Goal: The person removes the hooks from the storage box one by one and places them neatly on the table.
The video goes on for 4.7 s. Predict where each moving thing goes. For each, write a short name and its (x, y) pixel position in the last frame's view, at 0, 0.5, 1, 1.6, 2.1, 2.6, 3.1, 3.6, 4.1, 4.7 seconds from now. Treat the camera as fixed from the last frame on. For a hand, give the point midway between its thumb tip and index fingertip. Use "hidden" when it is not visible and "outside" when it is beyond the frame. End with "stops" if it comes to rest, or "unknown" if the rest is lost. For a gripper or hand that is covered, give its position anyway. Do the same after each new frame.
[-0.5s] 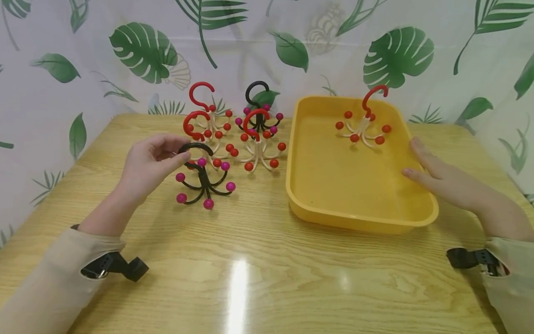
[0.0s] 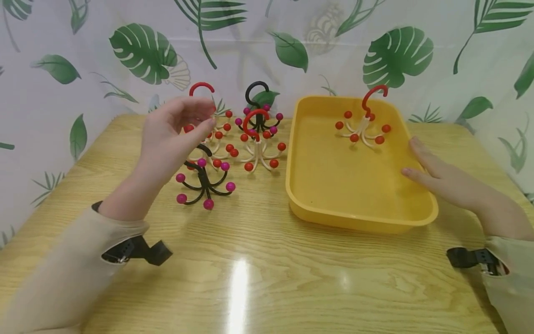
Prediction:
red and white multi-prong hook with red ball tips: (365, 121) (365, 121) (365, 121) (365, 121) (365, 121) (368, 125) (363, 127) (361, 139) (368, 139) (335, 154)
left hand: (228, 118) (319, 109) (350, 105) (362, 94) (369, 105) (376, 111) (379, 109) (378, 115) (385, 108) (357, 105)

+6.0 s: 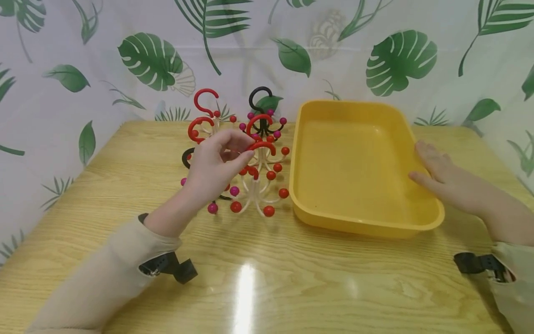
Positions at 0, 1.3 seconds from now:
left hand: (263, 150) (250, 161)

